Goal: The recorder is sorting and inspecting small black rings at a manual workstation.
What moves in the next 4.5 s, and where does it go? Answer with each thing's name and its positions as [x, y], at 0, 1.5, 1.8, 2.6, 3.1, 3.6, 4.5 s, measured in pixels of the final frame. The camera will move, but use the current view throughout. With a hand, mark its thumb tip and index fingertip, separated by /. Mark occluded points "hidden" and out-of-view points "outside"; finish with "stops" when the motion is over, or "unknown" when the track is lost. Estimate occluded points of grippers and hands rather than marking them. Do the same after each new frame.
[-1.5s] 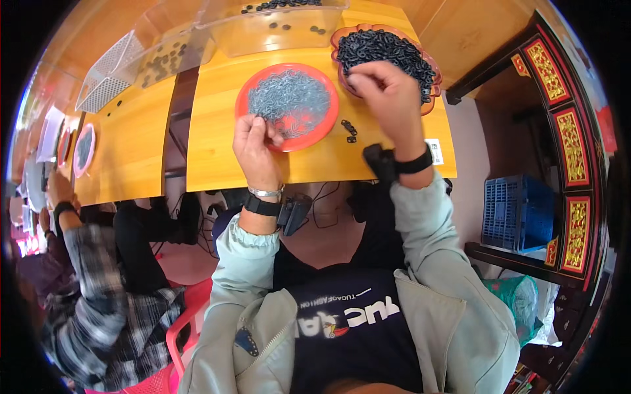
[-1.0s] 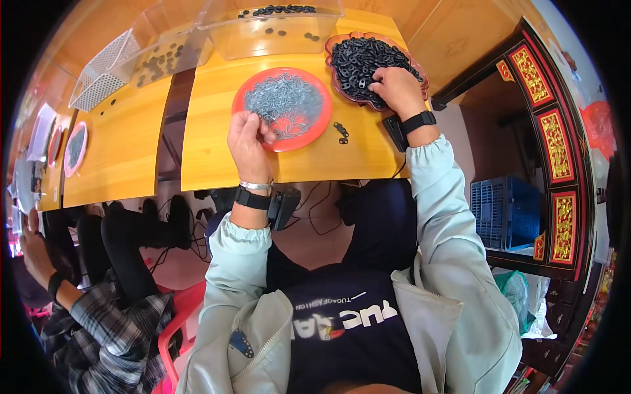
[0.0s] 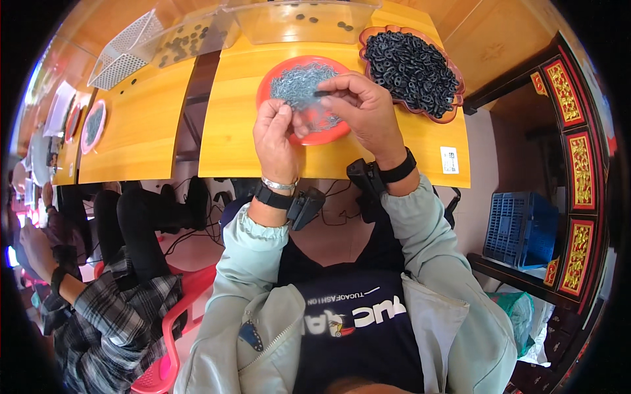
small black ring: [321, 94] [310, 107] [301, 114] [311, 107] [316, 102] [316, 107] [318, 111]
small black ring: [287, 103] [290, 110] [290, 109] [296, 114] [299, 109] [300, 109] hidden
left hand: [283, 106]/[288, 109] [285, 114]/[294, 109] [285, 112]/[293, 108] [283, 112]/[290, 115] [295, 111]/[300, 112] [297, 113]/[302, 117] [316, 113]/[324, 101]
right hand: [326, 103]/[322, 89] [321, 109]/[310, 99] [317, 112]/[310, 109] [315, 120]/[310, 112] [322, 107]/[316, 103] [324, 107]/[317, 108] [329, 110]/[322, 116]

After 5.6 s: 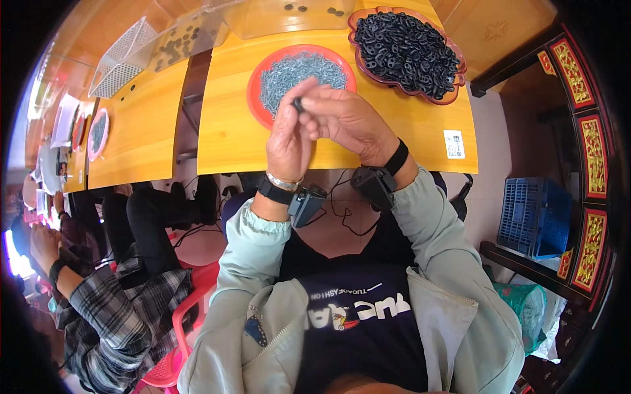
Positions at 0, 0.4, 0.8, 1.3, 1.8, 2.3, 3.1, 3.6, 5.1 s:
small black ring: [299, 103] [295, 105] [290, 107] [285, 105] [295, 104] outside hidden hidden hidden
left hand: [285, 103]/[311, 82] [284, 105]/[312, 95] [281, 108]/[306, 101] [269, 103]/[299, 96] [279, 102]/[307, 96] [243, 96]/[264, 87] [252, 90]/[271, 82] [262, 90]/[283, 85] [295, 99]/[300, 100]
right hand: [310, 98]/[299, 104] [307, 102]/[292, 106] [302, 107]/[287, 103] [301, 103]/[288, 107] [304, 110]/[302, 117] outside [415, 109]/[413, 99] [396, 98]/[390, 82] [309, 90]/[301, 85]

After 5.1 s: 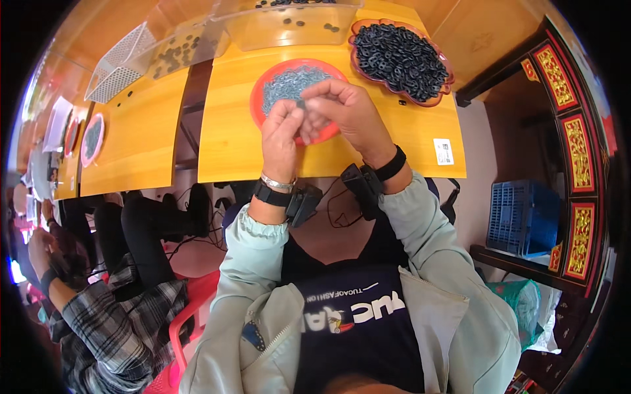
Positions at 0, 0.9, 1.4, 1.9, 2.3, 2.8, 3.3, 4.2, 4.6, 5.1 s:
small black ring: [301, 104] [300, 109] [301, 110] [302, 110] [279, 104] hidden hidden hidden hidden hidden
left hand: [300, 110]/[305, 111] [297, 114]/[303, 120] [297, 117]/[303, 123] [300, 114]/[307, 118] [276, 107]/[283, 109] [273, 108]/[278, 110] [282, 110]/[287, 112] [271, 109]/[276, 110] [274, 111]/[278, 112] [275, 110]/[281, 114]
right hand: [315, 102]/[306, 97] [313, 111]/[307, 114] [313, 114]/[311, 122] [313, 112]/[312, 117] [327, 105]/[330, 99] [324, 105]/[325, 103] [320, 94]/[319, 99] [317, 117]/[316, 111] [313, 120]/[315, 116] [312, 103]/[309, 100]

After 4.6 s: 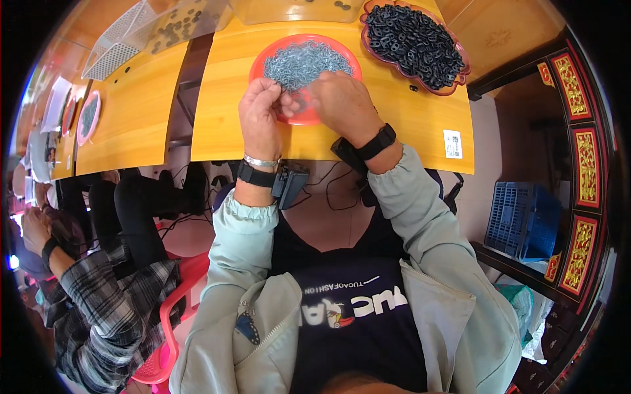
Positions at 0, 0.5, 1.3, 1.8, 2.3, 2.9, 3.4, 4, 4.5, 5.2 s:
small black ring: hidden hidden [289, 85] [292, 84] [294, 83] [299, 85] [297, 85] [291, 91] [293, 99] hidden
left hand: [274, 88]/[279, 89] [276, 86]/[281, 91] [282, 88]/[291, 90] [286, 88]/[292, 90] [291, 87]/[297, 91] [296, 89]/[302, 92] [298, 90]/[302, 94] [291, 97]/[292, 101] [294, 106]/[296, 110] [281, 93]/[285, 95]
right hand: [317, 99]/[319, 96] [316, 81]/[313, 79] [315, 79]/[313, 79] [316, 82]/[314, 80] [312, 78]/[307, 80] [314, 77]/[308, 77] [308, 82]/[303, 82] [307, 91]/[300, 89] [306, 101]/[301, 99] [408, 55]/[409, 49]

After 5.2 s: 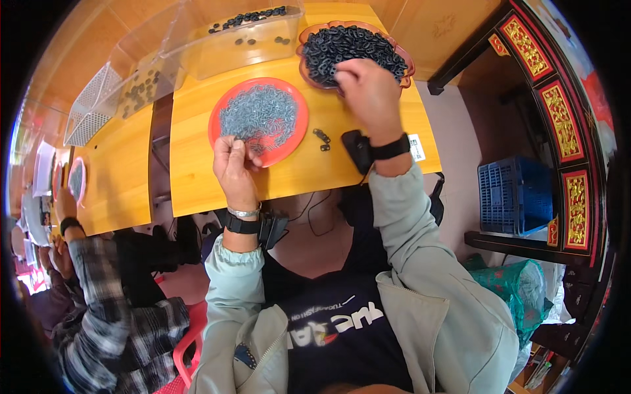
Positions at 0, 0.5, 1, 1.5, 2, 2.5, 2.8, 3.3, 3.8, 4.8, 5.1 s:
small black ring: hidden hidden [313, 76] [276, 102] [271, 107] [268, 115] [266, 120] [262, 129] [262, 123] [260, 126] [259, 128]
right hand: [342, 76]/[343, 69] [365, 83]/[366, 81] [321, 77]/[312, 66] [287, 101]/[269, 94] [273, 113]/[264, 99] [267, 126]/[261, 115] [268, 126]/[268, 117] [268, 136]/[262, 125] [267, 128]/[264, 117] [268, 128]/[260, 120] [268, 130]/[262, 122]

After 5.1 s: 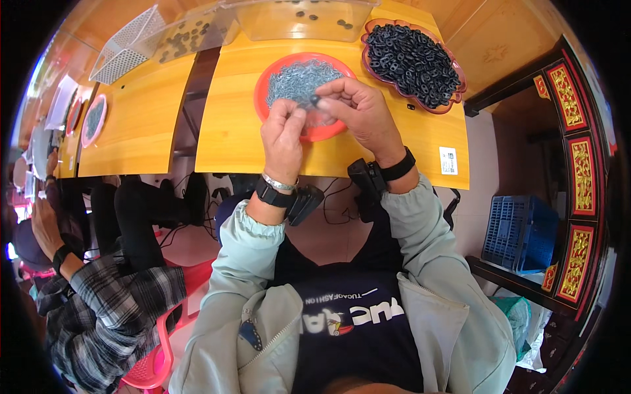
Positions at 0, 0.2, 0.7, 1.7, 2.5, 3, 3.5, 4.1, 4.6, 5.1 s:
small black ring: [314, 99] [314, 100] [312, 102] [312, 109] [318, 110] [314, 110] [309, 118] outside hidden hidden
left hand: [299, 112]/[302, 115] [299, 113]/[303, 117] [303, 112]/[307, 115] [305, 110]/[321, 87] [310, 112]/[322, 88] [303, 112]/[321, 86] [306, 124]/[322, 95] [268, 103]/[295, 89] [272, 94]/[289, 88] [278, 95]/[295, 93]
right hand: [324, 104]/[318, 95] [324, 104]/[318, 94] [321, 107]/[314, 98] [325, 112]/[319, 104] [331, 110]/[327, 108] [327, 111]/[321, 105] [322, 120]/[318, 116] outside [361, 59]/[362, 58] [421, 83]/[426, 79]

